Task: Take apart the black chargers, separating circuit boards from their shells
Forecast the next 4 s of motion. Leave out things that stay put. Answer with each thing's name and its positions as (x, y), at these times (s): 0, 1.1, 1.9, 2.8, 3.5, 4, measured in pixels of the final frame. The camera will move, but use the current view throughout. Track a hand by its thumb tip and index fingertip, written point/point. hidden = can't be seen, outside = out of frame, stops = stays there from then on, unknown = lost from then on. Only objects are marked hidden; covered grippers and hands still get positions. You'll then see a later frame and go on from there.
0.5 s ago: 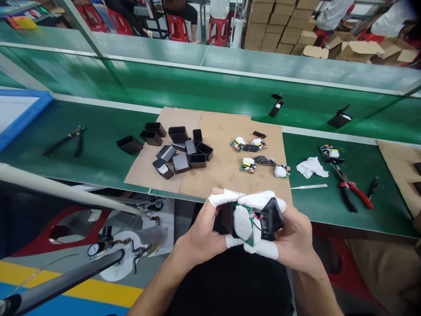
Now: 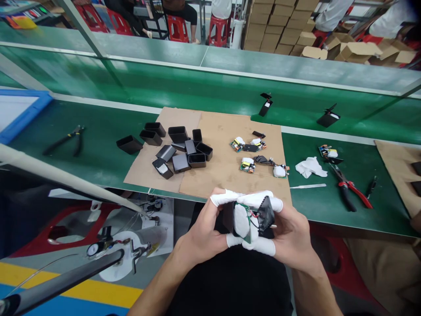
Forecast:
left hand: (253, 247)/(241, 198) (256, 256)/(242, 201) (254, 252)/(242, 202) (250, 247)/(240, 203) (250, 249)/(239, 206) (256, 255)/(243, 208)
right hand: (240, 246)/(247, 207) (248, 250)/(259, 208) (245, 243)/(252, 208) (241, 237)/(246, 204) (240, 238)/(243, 207) (243, 243)/(246, 210)

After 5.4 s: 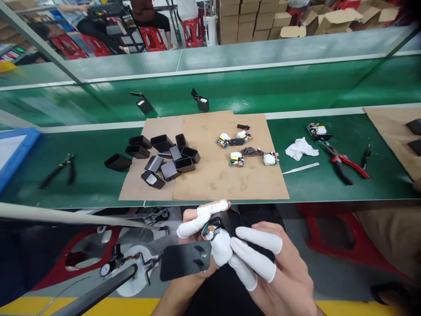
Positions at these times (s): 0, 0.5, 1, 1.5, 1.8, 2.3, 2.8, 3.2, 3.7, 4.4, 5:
black charger shell: hidden (222, 227) (228, 221) (233, 220) (240, 224) (237, 228) (237, 227) (218, 214) (213, 219) (213, 221) (217, 229)
circuit board with black plug cover: (219, 243) (227, 236) (233, 231) (237, 227) (244, 218) (250, 227) (277, 215) (237, 202) (235, 207) (238, 211) (242, 218)
right hand: (242, 254)/(233, 248) (250, 251)/(241, 233) (252, 241)/(247, 235) (251, 239)/(249, 228) (249, 237)/(249, 200) (249, 250)/(248, 210) (285, 227)/(279, 191) (244, 194)/(242, 191) (235, 219)/(245, 200) (246, 217)/(249, 201) (238, 221)/(252, 207)

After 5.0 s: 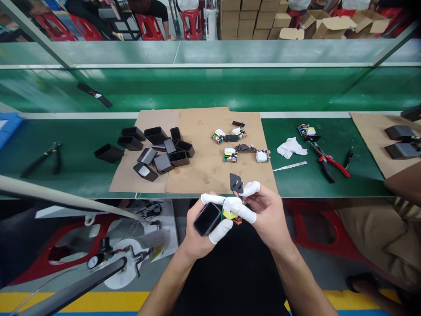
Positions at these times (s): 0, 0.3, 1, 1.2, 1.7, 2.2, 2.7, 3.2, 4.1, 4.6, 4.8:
black charger shell: (207, 219) (206, 216) (210, 225) (214, 222) (213, 213) (226, 223) (222, 224) (220, 223) (219, 220) (226, 223) (223, 219)
circuit board with black plug cover: (232, 209) (229, 207) (231, 208) (231, 202) (246, 200) (242, 212) (236, 227) (233, 225) (231, 220) (229, 222) (225, 217)
left hand: (233, 225)/(226, 208) (226, 219)/(223, 201) (231, 220)/(225, 207) (229, 216)/(226, 203) (231, 223)/(217, 200) (245, 250)/(225, 203) (249, 252)/(229, 203) (247, 247)/(228, 204) (246, 242)/(227, 207) (247, 246)/(227, 208) (243, 245)/(227, 199)
right hand: (228, 211)/(242, 199) (231, 215)/(239, 199) (235, 201)/(234, 195) (227, 211)/(233, 188) (246, 214)/(247, 186) unknown

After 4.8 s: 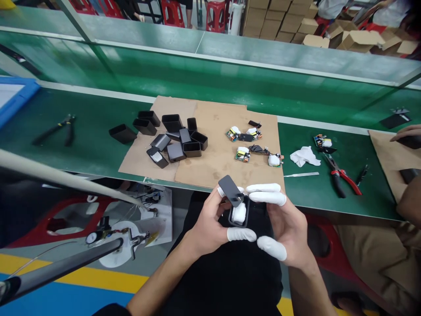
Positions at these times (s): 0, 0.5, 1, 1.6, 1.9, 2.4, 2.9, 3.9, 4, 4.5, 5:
black charger shell: (237, 214) (230, 205) (248, 198) (237, 194) (236, 194) (248, 183) (255, 177) (256, 176) (256, 178) (259, 174) (261, 174)
circuit board with black plug cover: (239, 212) (233, 200) (241, 181) (248, 176) (251, 174) (256, 171) (258, 171) (260, 171) (260, 173) (262, 170) (263, 169)
left hand: (256, 243)/(242, 195) (251, 222)/(229, 187) (246, 228)/(232, 186) (233, 195)/(227, 184) (232, 190)/(227, 185) (222, 172)/(218, 164) (202, 158)/(200, 153) (204, 162)/(197, 156) (204, 161)/(197, 156) (207, 161)/(199, 154) (209, 162)/(200, 153)
right hand: (248, 238)/(252, 200) (239, 222)/(236, 202) (261, 210)/(258, 180) (248, 199)/(244, 187) (244, 200)/(239, 187) (248, 197)/(260, 180) (252, 186)/(257, 175) (258, 186)/(260, 179) (258, 186)/(260, 178) (262, 182)/(259, 173) (261, 182)/(266, 172)

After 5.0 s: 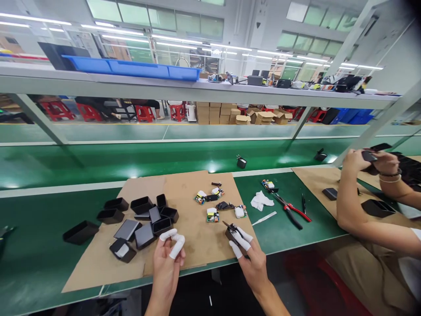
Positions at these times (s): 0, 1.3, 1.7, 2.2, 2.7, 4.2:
black charger shell: (232, 234) (230, 232) (224, 234) (244, 228) (229, 232) (200, 163)
circuit board with black plug cover: (233, 229) (231, 226) (225, 228) (226, 228) (228, 229) (199, 160)
left hand: (183, 239)/(174, 231) (186, 241)/(177, 234) (186, 240)/(177, 234) (187, 240)/(179, 233) (186, 242)/(178, 235) outside/(250, 272)
right hand: (236, 243)/(234, 233) (239, 243)/(235, 235) (237, 239)/(238, 231) (255, 230)/(251, 222) (241, 242)/(237, 235) (185, 223)/(173, 222)

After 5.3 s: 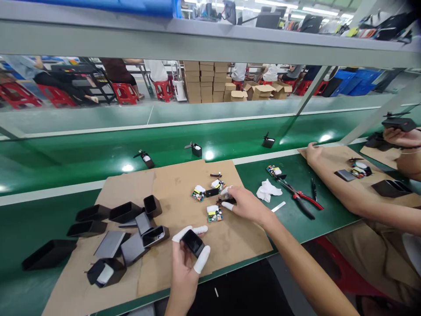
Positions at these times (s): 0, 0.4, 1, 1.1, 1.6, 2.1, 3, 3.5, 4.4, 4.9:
black charger shell: (192, 243) (192, 244) (198, 244) (199, 246) (204, 270) (219, 293) outside outside outside outside
circuit board with black plug cover: (214, 213) (214, 213) (226, 223) (224, 230) (234, 245) (264, 294) outside outside outside outside
left hand: (207, 244)/(191, 231) (208, 250)/(190, 231) (210, 255)/(191, 233) (210, 259)/(195, 234) (220, 280)/(204, 245) outside/(215, 267) outside/(222, 291) outside/(225, 284) outside/(225, 287) outside/(226, 288)
right hand: (226, 203)/(223, 198) (217, 215)/(229, 214) (219, 231)/(222, 211) (217, 243)/(223, 219) (227, 260)/(229, 230) outside/(263, 259) outside/(255, 307) outside outside outside

